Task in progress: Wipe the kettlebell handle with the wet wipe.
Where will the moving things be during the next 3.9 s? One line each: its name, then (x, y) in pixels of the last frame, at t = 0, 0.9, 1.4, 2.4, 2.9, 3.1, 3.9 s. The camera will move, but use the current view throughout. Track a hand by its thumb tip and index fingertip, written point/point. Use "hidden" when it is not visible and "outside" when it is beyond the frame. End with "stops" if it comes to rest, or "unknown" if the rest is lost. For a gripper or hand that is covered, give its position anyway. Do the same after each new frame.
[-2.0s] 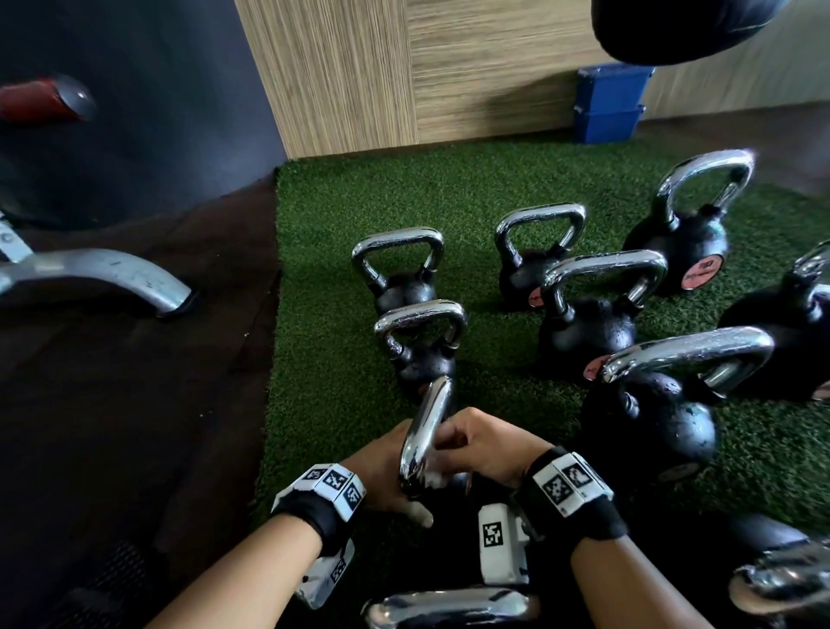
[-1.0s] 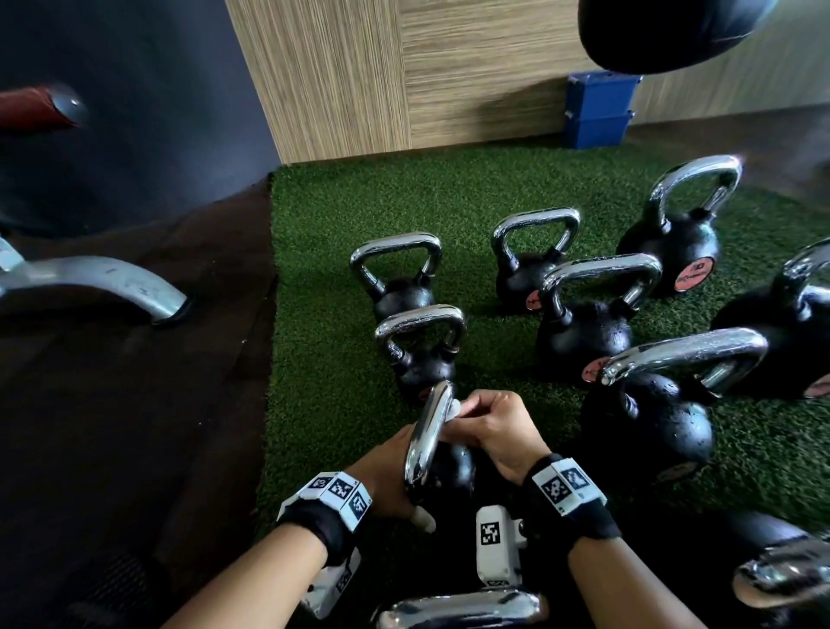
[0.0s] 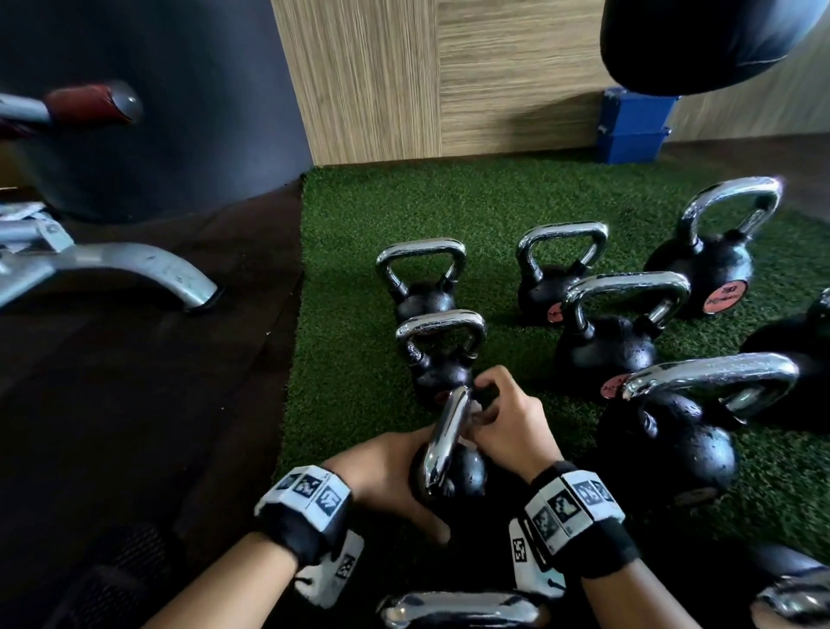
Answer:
white wet wipe: (475, 409) (504, 421) (483, 313) (447, 316) (486, 324) (487, 341) (439, 280)
black kettlebell with chrome handle: (441, 355) (441, 355) (441, 352) (441, 362) (445, 357) (444, 358) (421, 307)
left hand: (448, 535)/(464, 441) (403, 473)/(436, 381) (429, 379)/(420, 362) (446, 367)/(447, 350) (445, 362)/(449, 345) (446, 363)/(448, 349) (401, 266)/(418, 274)
right hand: (465, 419)/(475, 391) (501, 428)/(490, 415) (478, 320)/(485, 301) (455, 312)/(447, 314) (488, 323)/(475, 312) (484, 337)/(473, 326) (442, 284)/(458, 275)

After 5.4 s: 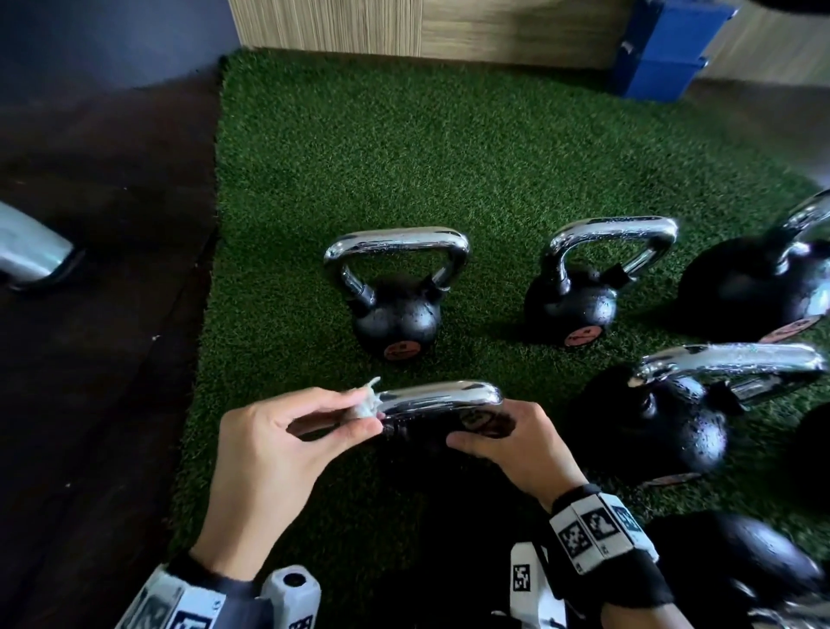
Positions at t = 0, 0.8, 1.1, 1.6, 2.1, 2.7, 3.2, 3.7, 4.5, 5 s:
white wet wipe: (367, 403) (358, 425) (375, 383) (422, 363) (427, 354) (422, 418) (415, 470) (412, 458) (457, 352) (460, 383)
left hand: (377, 434)/(369, 397) (369, 445)/(357, 423) (382, 391)/(371, 378) (420, 385)/(420, 366) (427, 368)/(432, 347) (424, 413)/(431, 388) (418, 475)/(424, 445) (415, 462)/(421, 435) (407, 408)/(412, 363) (465, 482)/(443, 360)
right hand: (449, 442)/(463, 425) (448, 440)/(460, 420) (474, 481)/(477, 463) (438, 425)/(440, 386) (427, 430)/(433, 400) (429, 427)/(428, 410) (428, 429)/(431, 402) (440, 433)/(440, 408) (467, 363)/(468, 345) (448, 388)/(448, 371)

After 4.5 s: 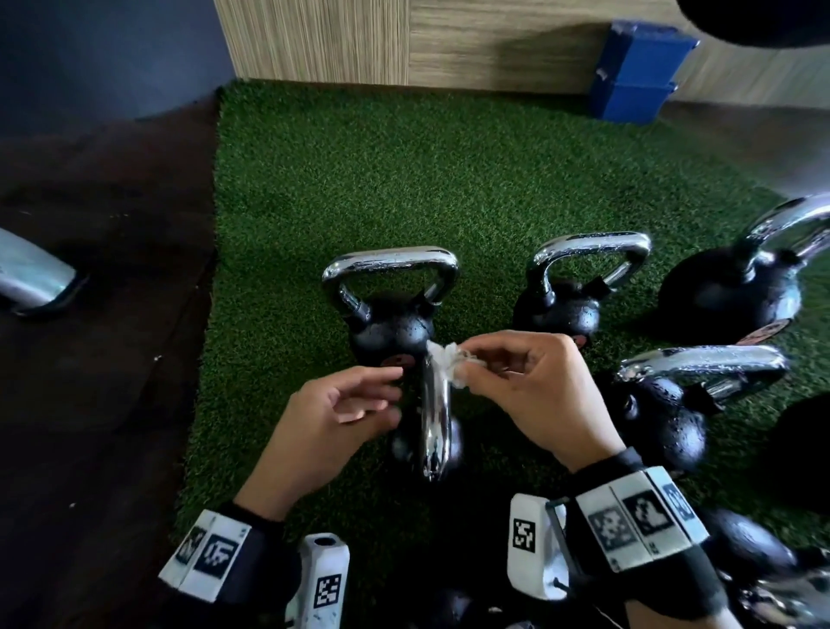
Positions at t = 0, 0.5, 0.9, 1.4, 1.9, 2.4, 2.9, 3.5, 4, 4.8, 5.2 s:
white wet wipe: (447, 362) (453, 392) (445, 362) (427, 347) (402, 393) (404, 433) (417, 438) (427, 438) (413, 412) (420, 382) (414, 388)
black kettlebell with chrome handle: (432, 431) (433, 429) (428, 423) (421, 415) (405, 408) (397, 401) (411, 416) (422, 424) (423, 426) stops
left hand: (402, 416)/(406, 374) (461, 488)/(436, 371) (456, 486)/(432, 373) (440, 478)/(422, 379) (430, 464)/(433, 408) (430, 463)/(432, 426) (430, 482)/(430, 398) (430, 497)/(438, 395) (430, 494)/(438, 396) (432, 498)/(430, 383) (443, 497)/(431, 387)
right hand: (456, 371)/(458, 355) (442, 397)/(441, 382) (439, 371)/(441, 355) (446, 362)/(430, 342) (419, 409)/(407, 391) (402, 439)/(407, 431) (420, 441)/(410, 446) (416, 441)/(404, 435) (420, 425)/(414, 410) (446, 388)/(449, 390) (445, 398)/(441, 407)

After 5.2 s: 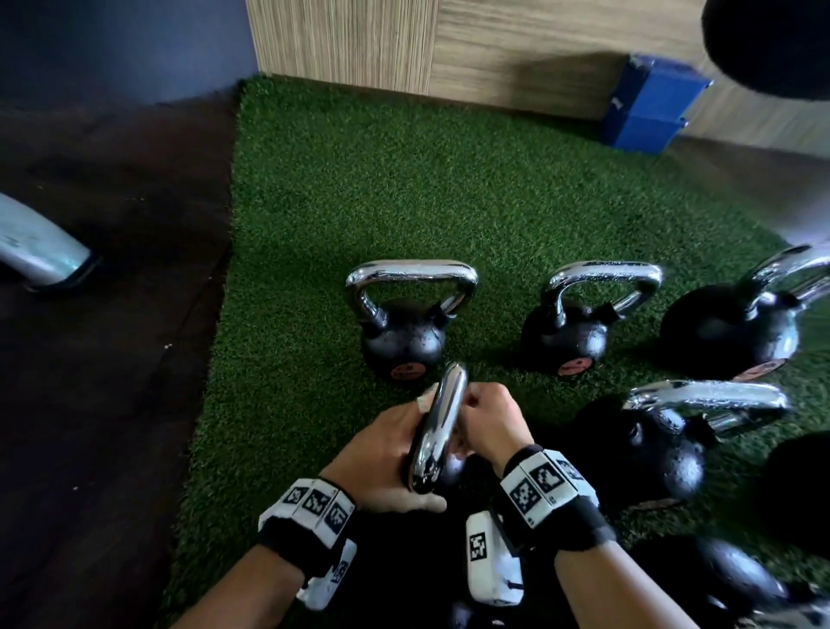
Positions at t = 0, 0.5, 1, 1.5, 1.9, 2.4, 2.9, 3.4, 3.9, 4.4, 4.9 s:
white wet wipe: (428, 398) (471, 403) (503, 433) (534, 290) (498, 259) (447, 241) (423, 262) (477, 268) (481, 287) (460, 320) (436, 215)
left hand: (450, 508)/(444, 398) (420, 482)/(427, 416) (370, 459)/(413, 418) (432, 362)/(416, 285) (421, 363)/(419, 297) (421, 361)/(423, 300) (422, 361)/(421, 304) (425, 360)/(427, 296) (423, 362)/(425, 294) (416, 362)/(425, 295) (404, 169)/(411, 188)
right hand: (457, 410)/(453, 419) (474, 399)/(457, 383) (496, 424)/(494, 426) (521, 288)/(509, 267) (490, 257)/(478, 248) (442, 238)/(440, 230) (421, 253)/(414, 259) (480, 266)/(473, 268) (491, 282)/(479, 288) (478, 315)/(468, 318) (442, 216)/(444, 194)

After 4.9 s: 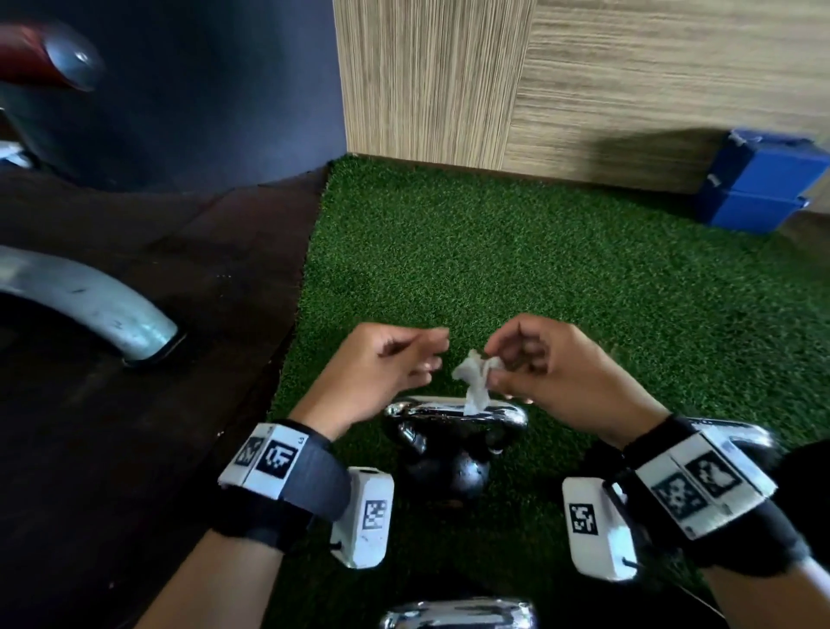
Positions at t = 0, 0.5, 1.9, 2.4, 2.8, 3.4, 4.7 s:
white wet wipe: (476, 379) (443, 379) (385, 422) (398, 451) (432, 414) (451, 384) (457, 437)
left hand: (443, 338)/(453, 341) (436, 365)/(441, 350) (373, 418)/(387, 404) (401, 442)/(409, 453) (437, 396)/(439, 412) (453, 390)/(454, 385) (448, 436)/(450, 438)
right hand: (483, 381)/(488, 356) (504, 408)/(521, 387) (472, 463)/(489, 445) (474, 474)/(488, 438) (508, 493)/(498, 494) (455, 461)/(462, 439) (460, 464)/(463, 437)

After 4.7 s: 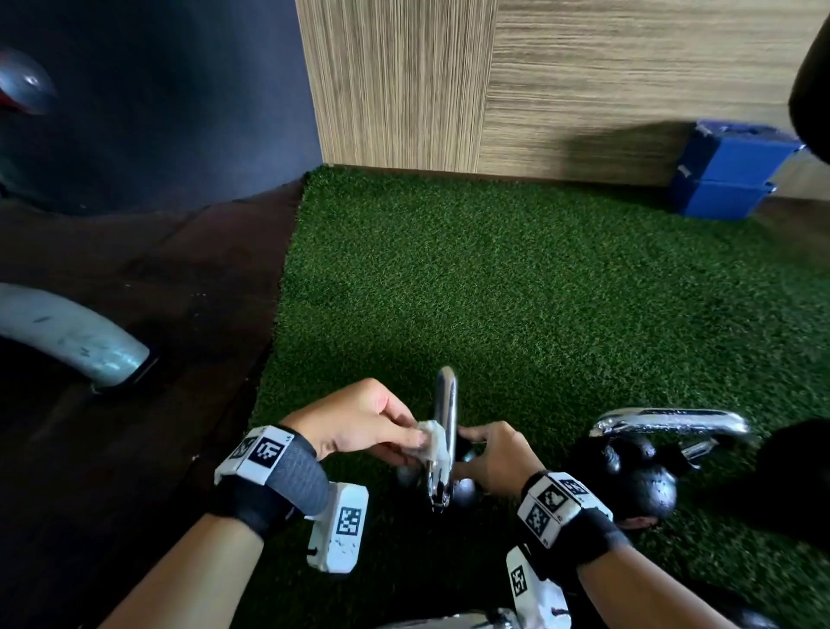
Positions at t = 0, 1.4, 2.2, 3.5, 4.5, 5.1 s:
white wet wipe: (432, 445) (412, 392) (471, 401) (446, 378) (423, 449) (432, 458)
black kettlebell with chrome handle: (440, 451) (434, 456) (441, 456) (433, 445) (426, 436) (430, 439)
left hand: (422, 445)/(424, 446) (410, 412)/(390, 387) (436, 542)/(427, 422) (437, 512)/(436, 420) (430, 507)/(424, 466) (441, 510)/(429, 476)
right hand: (439, 472)/(443, 443) (422, 406)/(418, 371) (468, 398)/(474, 389) (453, 382)/(448, 362) (423, 457)/(433, 441) (433, 464)/(422, 448)

